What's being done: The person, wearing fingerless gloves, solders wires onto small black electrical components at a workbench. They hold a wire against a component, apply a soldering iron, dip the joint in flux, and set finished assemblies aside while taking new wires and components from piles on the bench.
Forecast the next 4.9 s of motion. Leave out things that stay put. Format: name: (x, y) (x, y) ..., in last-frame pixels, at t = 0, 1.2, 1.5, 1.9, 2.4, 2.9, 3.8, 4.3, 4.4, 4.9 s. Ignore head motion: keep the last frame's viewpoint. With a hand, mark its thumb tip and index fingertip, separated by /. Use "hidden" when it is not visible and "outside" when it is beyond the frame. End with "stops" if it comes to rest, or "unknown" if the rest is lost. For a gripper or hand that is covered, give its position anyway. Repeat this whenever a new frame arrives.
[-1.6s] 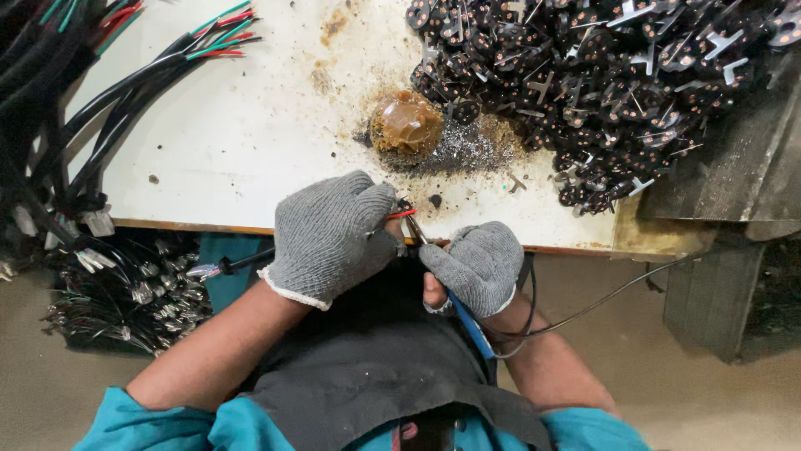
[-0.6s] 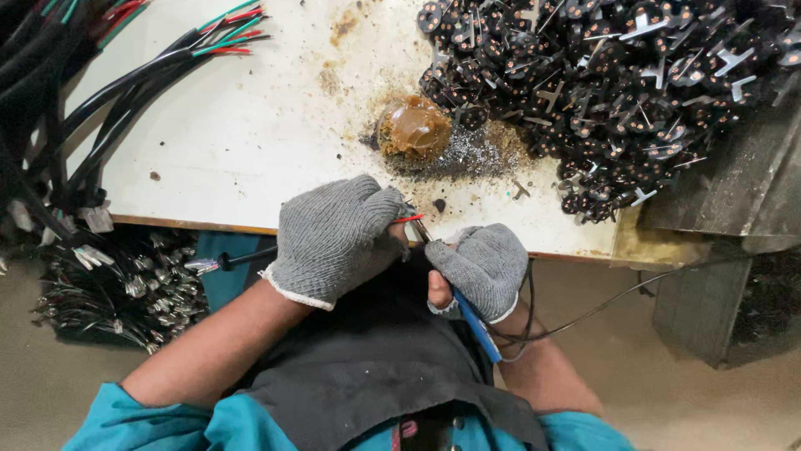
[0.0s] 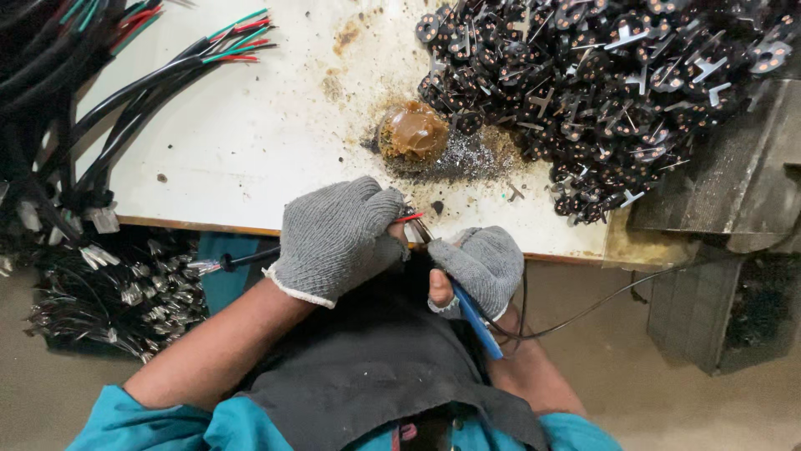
blue-handled soldering iron: (458, 293) (475, 235) (473, 238) (478, 242) (482, 245) (487, 258) (497, 238) (486, 239) (483, 237) (475, 250)
black cable with red and green wires: (265, 254) (266, 252) (266, 253) (267, 251) (382, 239) (391, 251) (336, 135) (341, 137) (339, 137) (358, 230)
small round black component: (409, 210) (409, 199) (410, 196) (402, 214) (411, 226) (413, 236) (359, 92) (360, 92) (358, 90) (401, 206)
left hand: (397, 227)/(391, 218) (398, 230)/(388, 218) (399, 232)/(392, 206) (388, 232)/(391, 225) (395, 250)/(404, 235) (398, 263)/(400, 253) (365, 147)/(351, 140) (368, 149)/(355, 143) (368, 147)/(352, 143) (376, 254)/(362, 246)
right hand: (434, 265)/(436, 246) (409, 232)/(432, 205) (410, 223)/(438, 209) (410, 227)/(420, 226) (410, 244)/(438, 226) (416, 254)/(447, 232) (442, 213)/(488, 210) (431, 212)/(461, 209) (432, 208)/(448, 208) (410, 237)/(437, 207)

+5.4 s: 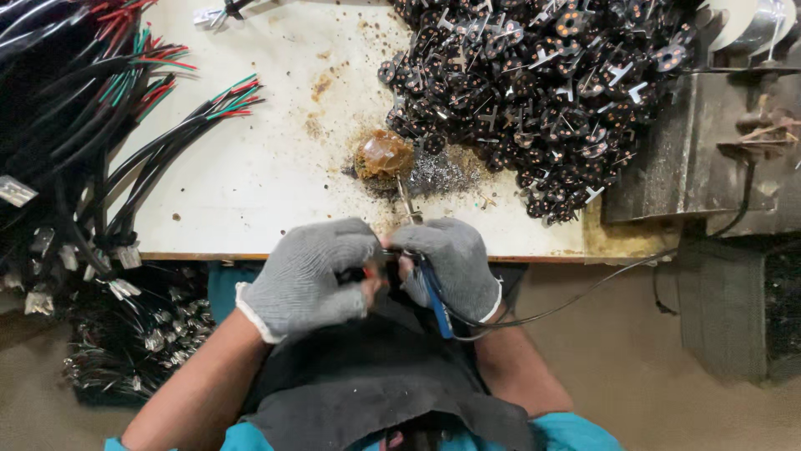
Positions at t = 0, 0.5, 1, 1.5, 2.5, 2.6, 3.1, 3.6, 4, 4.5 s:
blue-handled soldering iron: (423, 263) (432, 262) (430, 263) (429, 264) (438, 312) (438, 312) (437, 304) (447, 307) (436, 309) (439, 309)
black cable with red and green wires: (358, 269) (250, 284) stops
small round black component: (389, 253) (383, 235) stops
left hand: (373, 287)/(365, 275) (369, 249)/(360, 240) (371, 249)/(364, 238) stops
right hand: (397, 254)/(391, 239) (391, 250)/(390, 226) (382, 255)/(390, 229) (382, 254)/(390, 226) (413, 302)/(405, 282) (412, 303)/(403, 283) (410, 287)/(407, 273) (420, 292)/(415, 275) (409, 292)/(401, 279) (411, 291)/(404, 277)

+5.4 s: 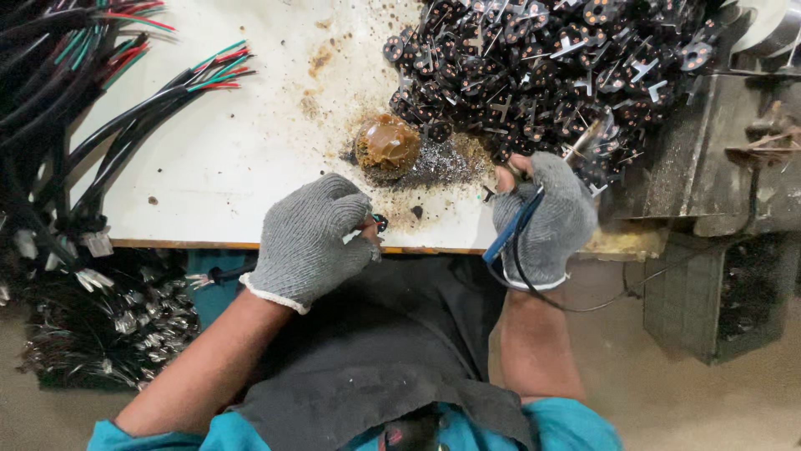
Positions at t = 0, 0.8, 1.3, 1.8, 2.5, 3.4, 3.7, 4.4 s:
blue-handled soldering iron: (538, 200) (542, 206) (492, 231) (453, 248) (415, 244) (473, 226) (435, 240) (432, 234)
black cable with red and green wires: (243, 269) (241, 269) (240, 269) (242, 269) (242, 268) (323, 238) hidden hidden
small round black component: (379, 223) (379, 223) (380, 223) (380, 223) (379, 221) (411, 206) hidden hidden
small round black component: hidden hidden (417, 219) (403, 231) (403, 202) hidden hidden (390, 211)
left hand: (373, 234)/(360, 230) (370, 232)/(362, 226) (371, 233)/(361, 225) (372, 230)/(363, 224) (369, 231)/(358, 222) (333, 244)/(332, 213) (383, 174)/(388, 120) (112, 116)/(90, 100)
right hand: (504, 167)/(536, 162) (503, 169)/(526, 175) (448, 220)/(487, 195) (414, 237)/(418, 228) (402, 222)/(397, 215) (400, 231)/(438, 201) (411, 215)/(412, 207) (387, 226)/(401, 205)

